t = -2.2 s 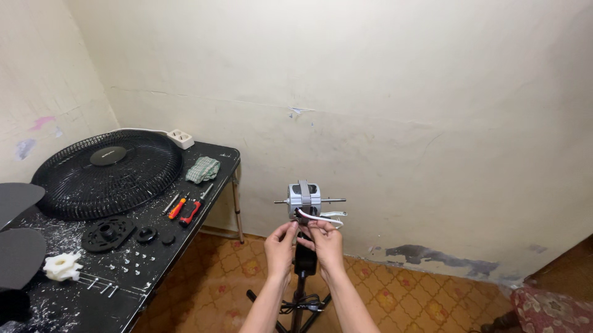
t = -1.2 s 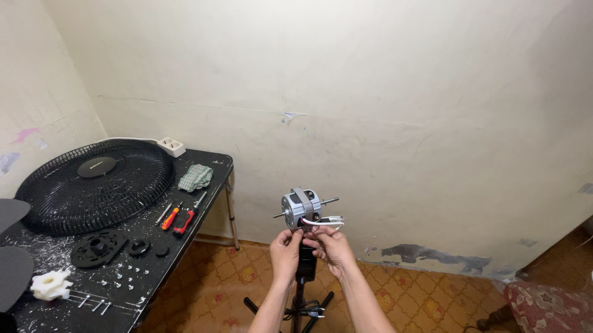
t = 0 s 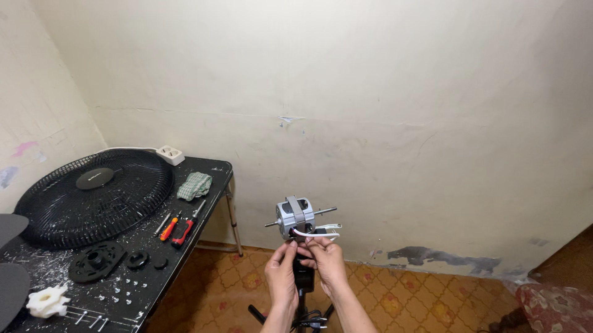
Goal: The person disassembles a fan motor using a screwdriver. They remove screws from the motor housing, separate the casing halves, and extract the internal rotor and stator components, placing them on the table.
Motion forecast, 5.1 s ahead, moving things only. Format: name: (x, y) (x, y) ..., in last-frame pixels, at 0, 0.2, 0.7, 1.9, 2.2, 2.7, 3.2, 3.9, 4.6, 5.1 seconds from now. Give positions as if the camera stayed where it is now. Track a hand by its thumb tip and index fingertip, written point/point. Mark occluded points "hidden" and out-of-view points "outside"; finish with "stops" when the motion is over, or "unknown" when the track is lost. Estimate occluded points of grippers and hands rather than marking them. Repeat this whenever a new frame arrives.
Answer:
fan motor on black stand: (296, 216) (296, 217) (295, 216) (296, 218) (296, 220) (310, 211) (327, 205) stops
silver motor end cover: (284, 219) (285, 220) (284, 220) (286, 221) (285, 224) (301, 215) (320, 208) stops
short silver bolt: hidden hidden hidden (294, 245) (282, 250) (293, 254) (313, 248) (307, 253) (314, 256) hidden
left hand: (291, 246)/(295, 242) (292, 244)/(296, 242) (294, 242)/(298, 245) (290, 246)/(292, 248) (276, 255)/(279, 253) (287, 259)/(291, 255) (304, 251)/(304, 246) (301, 254)/(301, 246) (311, 261)/(310, 247) (312, 264)/(311, 252)
right hand: (310, 239)/(304, 239) (311, 240)/(306, 239) (312, 241)/(306, 240) (313, 243)/(308, 242) (313, 243)/(308, 243) (318, 233)/(316, 230) (328, 251)/(329, 246) (315, 257)/(314, 249) (314, 259)/(314, 255) (312, 259)/(317, 256)

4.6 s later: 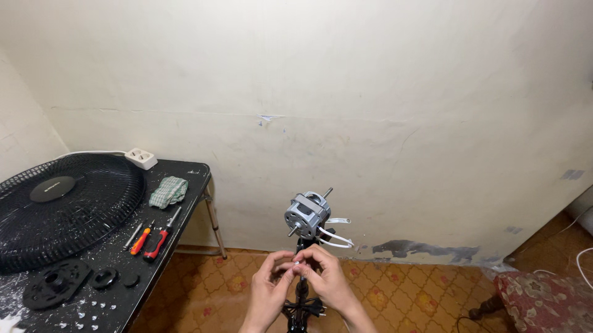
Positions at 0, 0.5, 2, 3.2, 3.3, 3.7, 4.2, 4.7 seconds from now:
short silver bolt: (296, 264) hidden (278, 258) (249, 294) (256, 281) (262, 267) (247, 262) (209, 290)
left hand: (294, 269)/(293, 254) (295, 273)/(294, 260) (273, 261)/(275, 253) (214, 254)/(258, 227) (227, 253)/(264, 237) (253, 270)/(269, 263) (244, 266)/(251, 258) (213, 290)/(204, 269)
right hand: (297, 266)/(297, 262) (295, 266)/(300, 262) (281, 267)/(283, 260) (257, 297)/(258, 291) (262, 286)/(263, 281) (268, 270)/(265, 273) (263, 268)/(260, 255) (220, 283)/(222, 284)

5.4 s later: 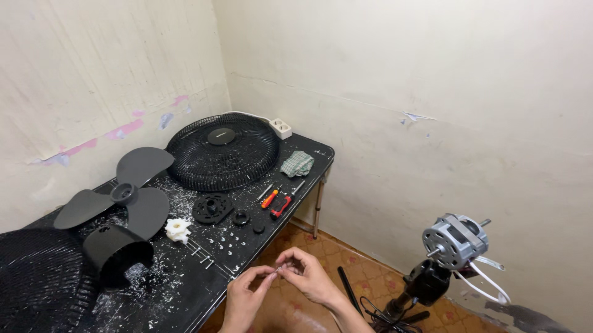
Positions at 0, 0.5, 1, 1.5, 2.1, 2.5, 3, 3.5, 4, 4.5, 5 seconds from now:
short silver bolt: (277, 269) (218, 268) stops
short silver bolt: (196, 251) (196, 251) (196, 251) (196, 251) (196, 251) (196, 251) (201, 253) (211, 259) stops
left hand: (272, 277)/(270, 270) (219, 275)/(215, 274) (219, 276)/(215, 277) (222, 277)/(218, 276) (209, 267)/(206, 263) (209, 268)/(206, 264) (204, 257)/(198, 252) (210, 261)/(209, 259) (209, 263)/(208, 259) (202, 254)/(202, 247) (335, 257)/(333, 244)
right hand: (280, 270)/(279, 262) (271, 258)/(266, 249) (272, 262)/(264, 251) (273, 262)/(264, 250) (274, 263)/(265, 251) (274, 263)/(265, 251) (269, 264)/(263, 252) (223, 279)/(220, 271) (223, 274)/(217, 264) (266, 270)/(264, 258) (424, 291)/(420, 288)

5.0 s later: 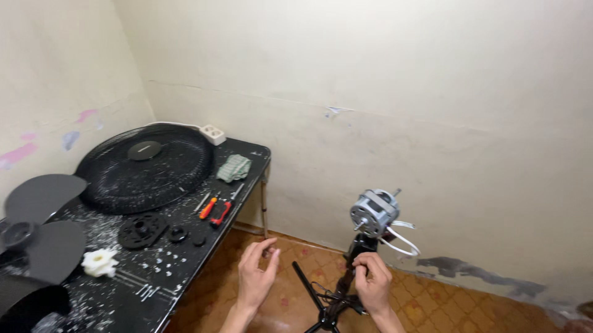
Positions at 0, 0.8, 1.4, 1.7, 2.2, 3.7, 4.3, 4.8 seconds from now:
fan motor on black stand: (374, 212) (383, 215) (354, 209) (302, 202) (245, 210) (256, 202) stops
silver motor end cover: (367, 220) (378, 224) (355, 221) (308, 213) (242, 222) (245, 207) (238, 211) (202, 217)
left hand: (277, 251)/(274, 239) (381, 263)/(371, 236) (358, 252)/(344, 232) (312, 244)/(296, 226) (270, 245)/(254, 230) (252, 227)/(239, 190) (243, 234)/(231, 194) (205, 231)/(190, 198)
right hand: (360, 264)/(357, 262) (351, 261)/(368, 241) (328, 259)/(337, 243) (285, 259)/(295, 241) (247, 266)/(258, 233) (256, 224)/(251, 180) stops

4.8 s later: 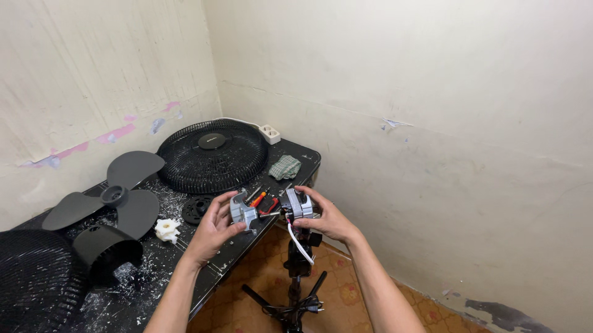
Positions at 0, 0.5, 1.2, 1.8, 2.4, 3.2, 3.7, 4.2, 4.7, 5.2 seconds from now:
silver motor end cover: (243, 212) (219, 221) (259, 232) (297, 260) (305, 261) (292, 274) (291, 280) (302, 267) (307, 262) (298, 263)
left hand: (245, 225)/(237, 193) (188, 228)/(218, 193) (234, 227)/(265, 214) (271, 258)/(285, 233) (275, 260)/(291, 236) (246, 248)/(295, 234) (249, 240)/(306, 227) (254, 242)/(299, 230) (280, 266)/(299, 257) (272, 272)/(298, 253)
right hand: (295, 225)/(296, 188) (293, 226)/(298, 185) (306, 239)/(306, 222) (317, 280)/(324, 255) (320, 283)/(327, 258) (301, 308)/(303, 292) (296, 312)/(287, 305) (311, 302)/(321, 281) (325, 286)/(329, 274) (323, 278)/(317, 271)

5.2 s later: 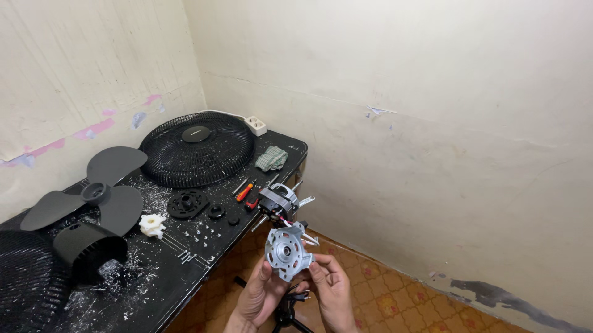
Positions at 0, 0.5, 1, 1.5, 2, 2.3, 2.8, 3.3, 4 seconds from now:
fan motor on black stand: (278, 202) (278, 202) (278, 202) (282, 203) (284, 202) (286, 202) (285, 202) (287, 201) (303, 200)
silver motor end cover: (287, 252) (216, 258) (149, 267) (147, 260) stops
left hand: (263, 263)/(289, 243) (206, 268)/(219, 243) (165, 276)/(130, 251) (163, 273)/(128, 246) (163, 271)/(128, 249) (163, 271)/(128, 249) (153, 271)/(129, 257) (274, 249)/(249, 189) (297, 236)/(282, 186)
right hand: (315, 266)/(309, 260) (305, 254)/(322, 233) (293, 254)/(307, 246) (283, 259)/(298, 237) (284, 258)/(298, 235) (283, 258)/(297, 241) (282, 256)/(295, 235) (282, 259)/(293, 238) (284, 257)/(295, 232)

